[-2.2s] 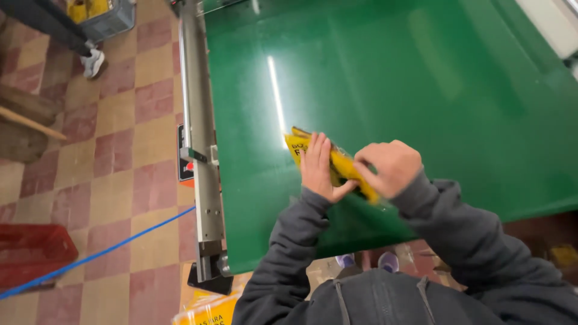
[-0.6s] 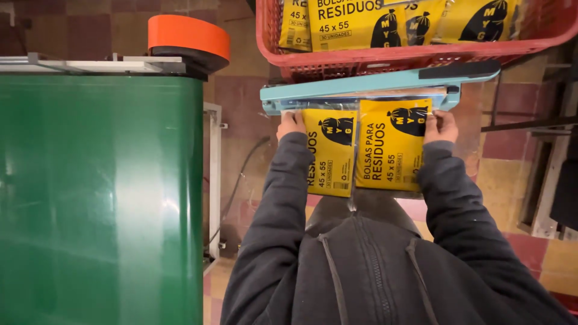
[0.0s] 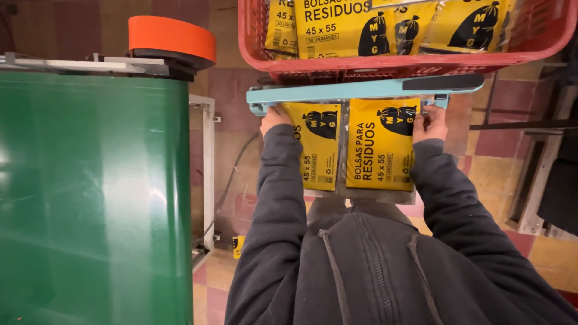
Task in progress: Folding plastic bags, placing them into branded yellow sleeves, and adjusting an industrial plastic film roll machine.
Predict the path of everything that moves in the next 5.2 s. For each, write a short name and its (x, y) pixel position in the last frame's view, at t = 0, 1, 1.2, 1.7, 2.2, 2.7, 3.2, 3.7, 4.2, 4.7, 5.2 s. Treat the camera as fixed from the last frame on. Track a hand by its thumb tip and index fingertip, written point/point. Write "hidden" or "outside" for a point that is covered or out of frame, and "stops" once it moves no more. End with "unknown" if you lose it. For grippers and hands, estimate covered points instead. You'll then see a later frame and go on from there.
yellow pack of trash bags: (312, 147) (307, 140) (308, 142) (303, 135) (304, 137) (303, 139) (302, 134) (302, 134) (308, 132) (315, 132) (323, 126)
yellow pack of trash bags: (382, 144) (384, 142) (385, 143) (374, 137) (374, 137) (374, 137) (374, 137) (374, 137) (374, 137) (383, 132) (344, 153)
light blue heat sealer arm: (366, 89) (357, 86) (354, 88) (338, 83) (341, 65) (338, 66) (342, 68) (342, 68) (342, 70) (345, 58) (345, 58)
left hand: (278, 103)/(276, 110) (383, 152)/(371, 119) (382, 150)/(371, 116) (341, 146)/(320, 121) (328, 170)/(312, 150) (317, 184)/(306, 165) (315, 196)/(304, 173) (313, 198)/(304, 176) (305, 158)/(290, 147) (303, 126)/(283, 122) (321, 142)/(306, 132)
right hand: (419, 114)/(426, 107) (383, 86)/(381, 74) (381, 88)/(378, 74) (378, 88)/(380, 67) (380, 74)/(387, 57) (378, 73)/(384, 55) (379, 75)/(385, 58) (380, 77)/(386, 61) (383, 78)/(385, 65) (397, 130)/(417, 116) (363, 141)/(366, 134)

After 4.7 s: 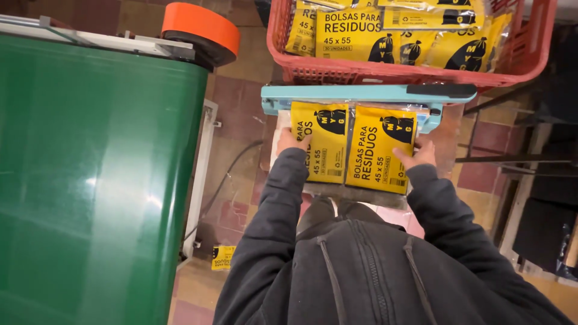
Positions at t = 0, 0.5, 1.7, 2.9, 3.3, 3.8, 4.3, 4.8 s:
yellow pack of trash bags: (382, 149) (343, 166) hidden hidden hidden hidden hidden hidden
stack of black plastic bags: hidden hidden outside (11, 221) (8, 210) outside outside outside
left hand: (310, 135)/(292, 130) (326, 151)/(312, 142) (215, 251)/(223, 259) (163, 234)/(132, 227) (121, 235)/(109, 232) outside (19, 265)/(20, 265) outside
right hand: (395, 148)/(413, 138) (362, 157)/(365, 151) unknown

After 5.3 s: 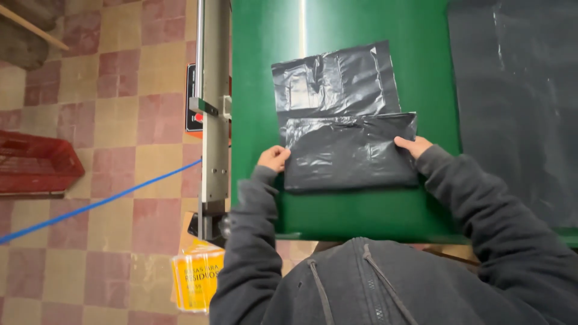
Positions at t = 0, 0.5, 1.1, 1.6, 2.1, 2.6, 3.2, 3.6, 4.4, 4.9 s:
stack of black plastic bags: (343, 122) (324, 106) (327, 144) (335, 152) (329, 155) (366, 169) (350, 164) stops
stack of black plastic bags: (519, 104) (519, 104) (519, 104) (519, 104) (519, 104) (519, 104) (518, 134) (564, 115) (490, 108) (519, 124)
left hand: (284, 148)/(288, 154) (289, 140)/(278, 141) (274, 145)/(272, 143) (349, 164)/(340, 134) (302, 191)/(298, 171) (329, 162)/(328, 167) (465, 227)/(473, 197) (490, 219)/(495, 204) (457, 101)/(451, 97) (432, 107)/(421, 104)
right hand: (396, 135)/(391, 139) (355, 68)/(362, 45) (376, 167)/(365, 154) (319, 137)/(319, 116) (360, 161)/(370, 129) (375, 204)/(372, 192) (568, 207)/outside outside (522, 46)/(535, 18) outside

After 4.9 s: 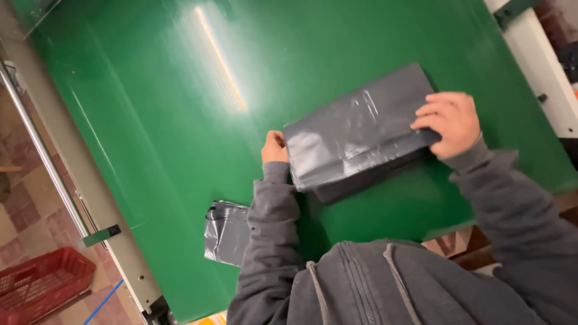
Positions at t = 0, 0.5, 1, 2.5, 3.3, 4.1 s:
stack of black plastic bags: (361, 134) (379, 139) (380, 150) (362, 192) (362, 192) (384, 235)
yellow printed plastic sleeve: outside outside outside outside outside (295, 188)
left hand: (292, 138)/(282, 138) (360, 144)/(350, 116) (361, 214)/(356, 206) outside/(243, 321) outside (334, 198)/(329, 193)
right hand: (432, 131)/(417, 124) (339, 135)/(342, 104) (364, 223)/(356, 188) (362, 204)/(375, 195) unknown

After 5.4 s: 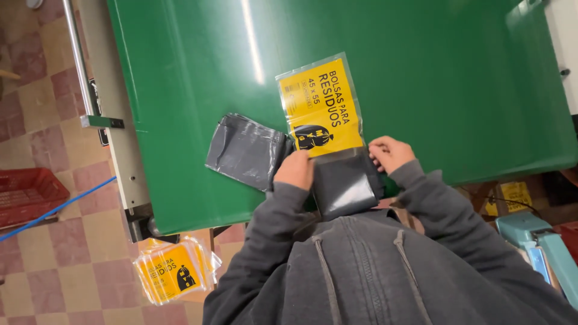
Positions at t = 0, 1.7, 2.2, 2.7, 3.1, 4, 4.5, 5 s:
stack of black plastic bags: (247, 152) (240, 168) (261, 166) (277, 165) (307, 173) (268, 196) (265, 196) (252, 187)
yellow printed plastic sleeve: (321, 107) (353, 113) stops
yellow printed plastic sleeve: (173, 273) (173, 273) (169, 278) (159, 273) (191, 159) (215, 134) (203, 137) (214, 127)
left hand: (317, 161)/(311, 158) (227, 163)/(217, 154) (189, 269)/(181, 271) (164, 273)/(169, 272) (209, 176)/(208, 173) (247, 154)/(240, 144) (238, 159)/(236, 155) (212, 180)/(216, 181)
right hand: (371, 149)/(370, 147) (260, 162)/(260, 132) unknown

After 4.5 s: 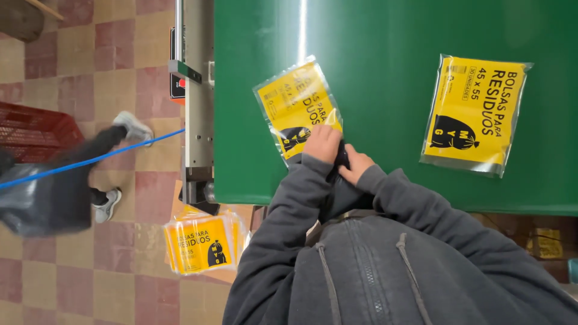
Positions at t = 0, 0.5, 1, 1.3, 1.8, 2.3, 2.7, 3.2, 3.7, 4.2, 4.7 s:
stack of black plastic bags: (343, 185) (331, 173) hidden hidden hidden hidden hidden hidden hidden hidden hidden
yellow printed plastic sleeve: (476, 113) (476, 113) (476, 113) (476, 113) (476, 113) (484, 110) (483, 109) outside outside outside outside
yellow printed plastic sleeve: (298, 110) (297, 105) (326, 169) (349, 190) (540, 86) (518, 99) (516, 103) outside outside outside outside
left hand: (336, 141)/(336, 135) (286, 159)/(287, 160) (310, 213)/(308, 214) (299, 185)/(299, 200) (425, 125)/(419, 135) (517, 131)/(516, 91) (505, 140)/(511, 106) (576, 221)/outside outside (556, 307)/(548, 301) outside
right hand: (339, 167)/(346, 145) (346, 130)/(346, 133) (373, 193)/(377, 198) (407, 163)/(408, 175) (539, 125)/(534, 133) (502, 160)/(501, 163) (488, 164)/(483, 169) outside outside outside outside

